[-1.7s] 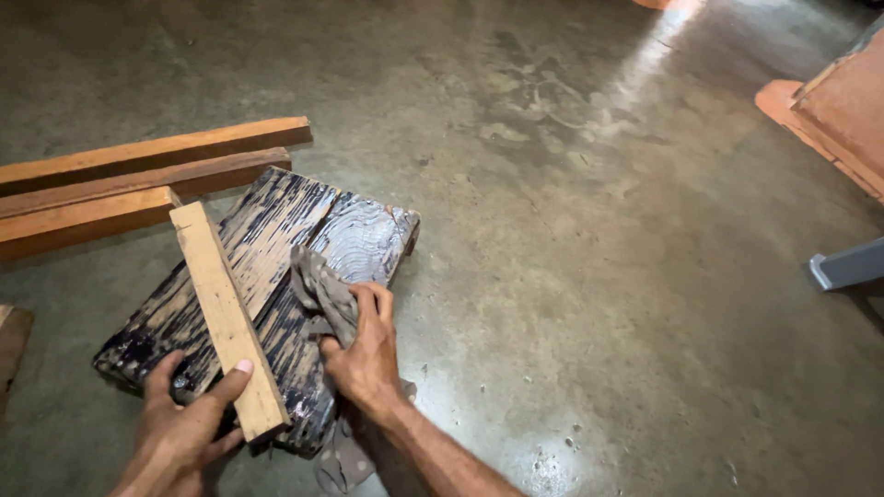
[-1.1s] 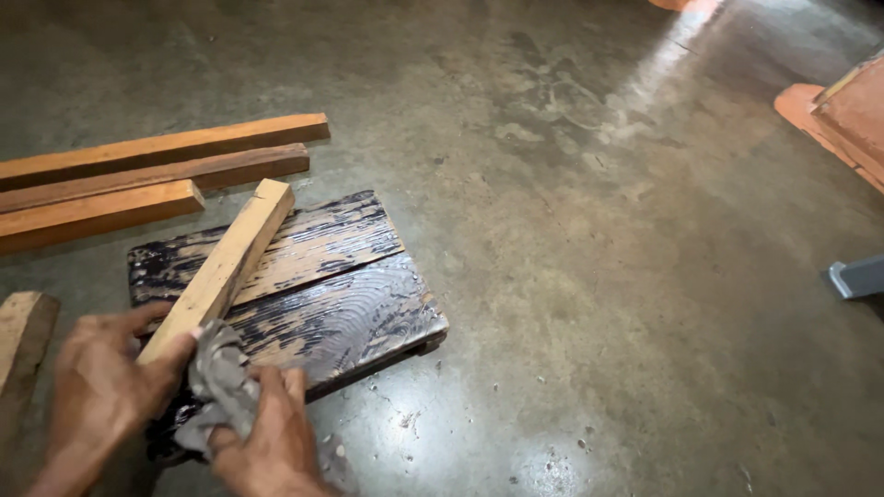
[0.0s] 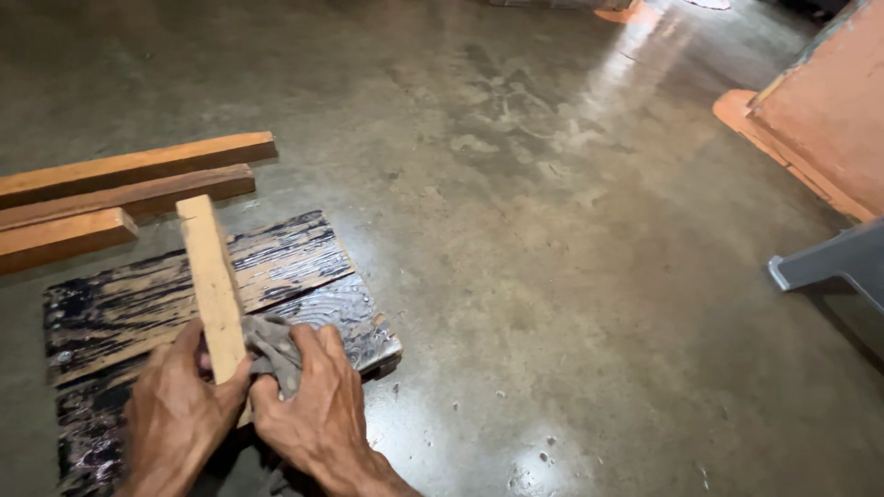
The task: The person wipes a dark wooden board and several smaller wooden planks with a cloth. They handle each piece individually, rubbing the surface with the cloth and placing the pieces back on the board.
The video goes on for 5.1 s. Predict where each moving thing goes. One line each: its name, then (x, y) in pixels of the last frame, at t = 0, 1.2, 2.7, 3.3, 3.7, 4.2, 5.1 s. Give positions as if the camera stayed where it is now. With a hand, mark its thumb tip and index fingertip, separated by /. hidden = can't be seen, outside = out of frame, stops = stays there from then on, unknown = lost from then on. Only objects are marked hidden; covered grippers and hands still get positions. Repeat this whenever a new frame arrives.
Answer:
gray spotted cloth: (274, 353) outside outside (84, 444) outside outside (25, 473)
slim pale wooden plank: (215, 297) (270, 301) stops
wooden plank with a hole: hidden outside outside (21, 452) outside outside (77, 446)
left hand: (249, 366)/(212, 328) outside outside (2, 482)/(17, 441) outside outside (46, 445)/(105, 410)
right hand: (272, 375)/(285, 336) outside outside (84, 431)/(116, 388) outside outside/(29, 390) (95, 446)/(92, 383)

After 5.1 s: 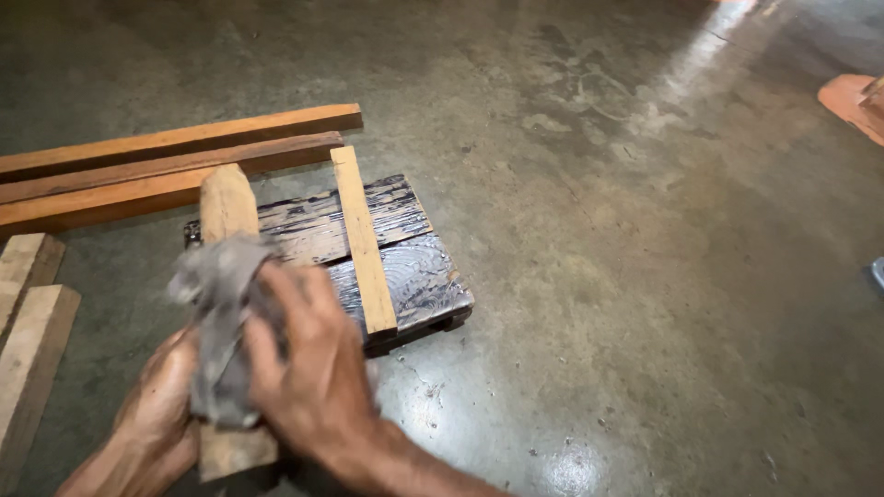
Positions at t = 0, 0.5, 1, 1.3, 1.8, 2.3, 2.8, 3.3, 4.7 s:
gray spotted cloth: (221, 318) (201, 331) (213, 331) (207, 312) (194, 327) (247, 266) (297, 230) (152, 320) (196, 293)
wooden plank with a hole: (232, 324) (228, 327) (221, 327) (240, 334) (209, 326) (256, 377) (246, 325) (149, 222) (234, 364)
left hand: (208, 324)/(241, 310) (197, 325)/(234, 313) (206, 328)/(232, 312) (227, 351)/(242, 323) (194, 336)/(213, 312) (247, 340)/(273, 330) (237, 324)/(253, 310) (178, 376)/(176, 335) (204, 314)/(234, 307)
right hand: (264, 307)/(259, 263) (245, 317)/(246, 265) (260, 307)/(260, 262) (254, 290)/(255, 245) (257, 302)/(257, 254) (242, 271)/(278, 209) (309, 195)/(307, 193) (155, 381)/(203, 315) (252, 264)/(259, 225)

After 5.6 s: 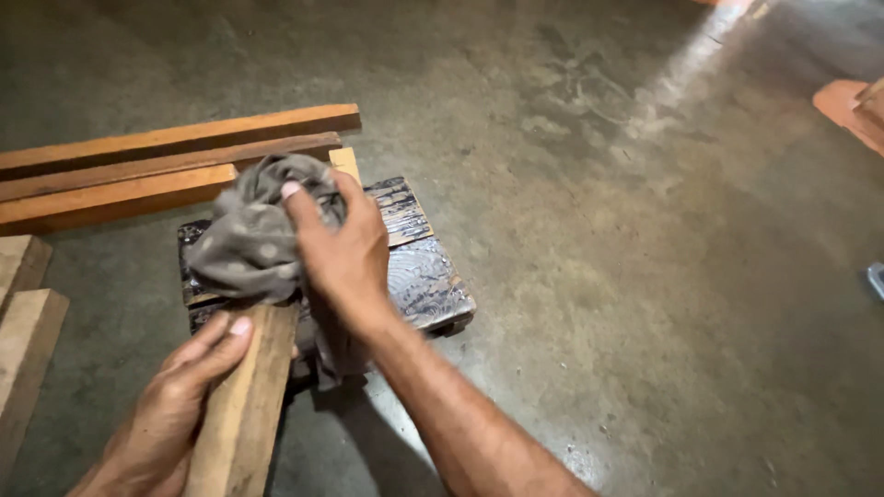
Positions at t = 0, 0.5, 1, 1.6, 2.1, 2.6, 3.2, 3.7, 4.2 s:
gray spotted cloth: (260, 235) (272, 226) (309, 193) (146, 341) (205, 319) (269, 351) (237, 276) (248, 249) (313, 232)
wooden plank with a hole: (253, 366) (250, 361) (240, 348) (134, 250) (116, 339) (182, 350) (222, 347) (274, 357) (291, 351)
left hand: (241, 321)/(262, 318) (220, 313)/(253, 298) (216, 292)/(258, 297) (78, 302)/(152, 275) (91, 331)/(140, 307) (133, 316)/(174, 294) (178, 287)/(217, 262) (229, 272)/(271, 263) (258, 282)/(305, 287)
right hand: (291, 196)/(311, 176) (332, 199)/(346, 183) (357, 176)/(372, 150) (109, 448)/(153, 343) (172, 392)/(180, 334) (268, 283)/(270, 276) (246, 272)/(241, 242) (250, 247)/(246, 222) (322, 220)/(328, 200)

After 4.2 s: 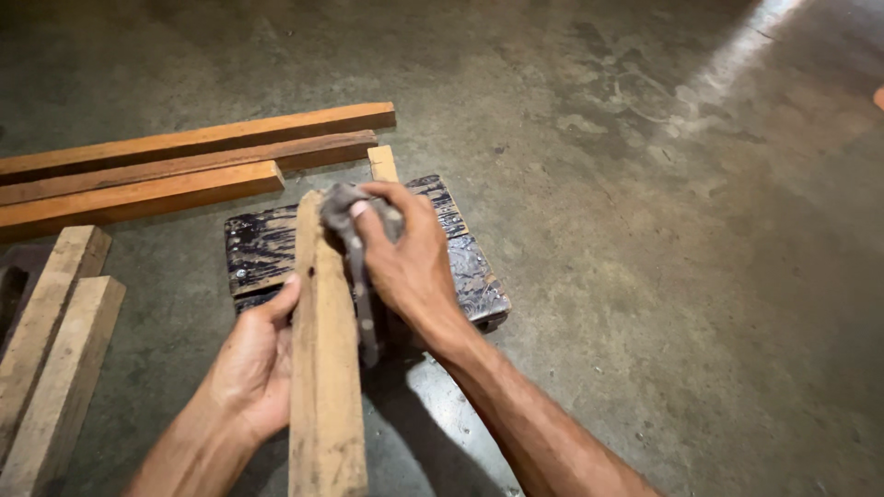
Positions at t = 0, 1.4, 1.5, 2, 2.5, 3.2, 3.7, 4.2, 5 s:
gray spotted cloth: (345, 228) (294, 329) (298, 361) (346, 397) stops
slim pale wooden plank: (383, 166) (383, 166) (383, 166) (383, 166) (395, 211) (392, 210) (399, 214) (400, 233) (400, 233)
wooden plank with a hole: (325, 345) (267, 344) (253, 344) (272, 302) (331, 270) (369, 262) (379, 233) (378, 254) (378, 254)
thick pale wooden plank: (66, 381) (66, 381) (66, 381) (66, 381) (66, 381) (66, 381) (66, 381) (66, 381) (40, 353)
left hand: (293, 276)/(338, 282) (253, 266)/(285, 275) (234, 265)/(261, 271) (256, 241)/(263, 236) (332, 225)/(300, 209) (377, 271)/(353, 244) (339, 268)/(330, 239) (208, 319)/(196, 283) (85, 402)/(57, 373)
right hand: (359, 216)/(363, 196) (310, 335)/(316, 308) (307, 360)/(309, 338) (347, 296)/(352, 263) (389, 270)/(408, 220) (410, 258)/(408, 229) (361, 279)/(371, 227) (195, 372)/(181, 296) (84, 466)/(47, 388)

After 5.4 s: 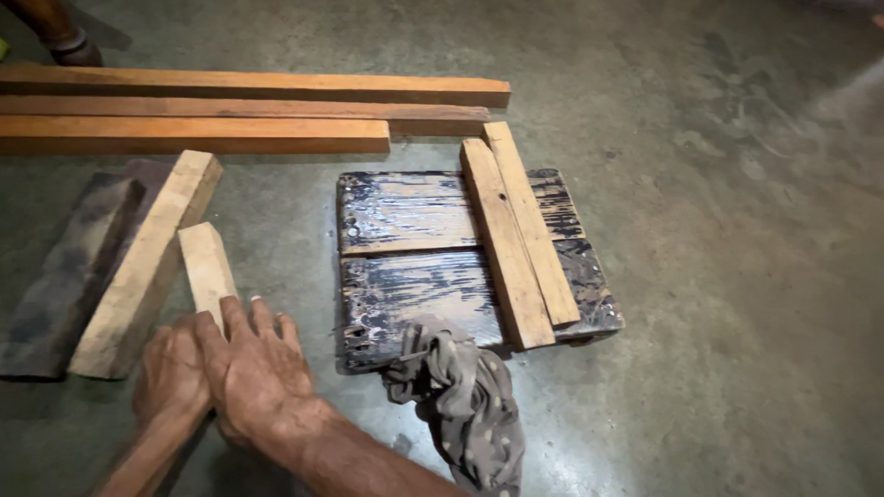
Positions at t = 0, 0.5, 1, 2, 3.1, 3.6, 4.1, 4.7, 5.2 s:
gray spotted cloth: (463, 400) (463, 400) (520, 392) (488, 243) (493, 262) (493, 270) (493, 304) (541, 232) (555, 222)
thick pale wooden plank: (214, 293) (298, 278) (351, 261) (495, 261) (450, 264) (432, 242) (480, 290) (603, 315) (612, 320)
left hand: (217, 325)/(203, 330) (299, 296)/(275, 282) (334, 286)/(313, 264) (435, 270)/(442, 249) (396, 267)/(408, 253) (380, 257)/(397, 241) (390, 227)/(424, 235) (387, 213)/(511, 236) (422, 217)/(498, 235)
right hand: (225, 386)/(205, 308) (350, 355)/(351, 290) (408, 311)/(400, 307) (482, 270)/(500, 215) (497, 262)/(496, 215) (489, 276)/(498, 218) (488, 310)/(494, 238) (518, 258)/(525, 218) (538, 232)/(551, 202)

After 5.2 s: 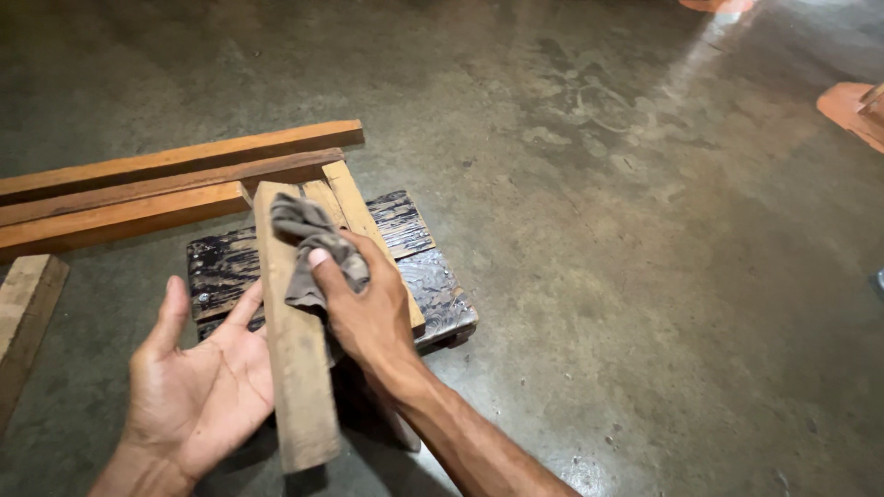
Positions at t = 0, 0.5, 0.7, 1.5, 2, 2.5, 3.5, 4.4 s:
gray spotted cloth: (312, 248) (295, 255) (250, 276) (229, 281) (238, 289) (225, 335) (197, 327) (205, 285)
thick pale wooden plank: (294, 329) (287, 345) (275, 352) (254, 364) (251, 358) (240, 322) (208, 390) (218, 362)
left hand: (172, 275)/(292, 268) (252, 308)/(277, 287) (252, 299)/(279, 295) (201, 305)/(240, 296) (217, 302)/(254, 295) (225, 303)/(251, 295) (184, 318)/(235, 311) (181, 293)/(227, 286)
right hand: (310, 259)/(332, 228) (290, 264)/(314, 221) (273, 298)/(287, 243) (246, 318)/(262, 259) (262, 329)/(270, 265) (262, 359)/(253, 293) (239, 317)/(238, 276) (247, 315)/(229, 279)

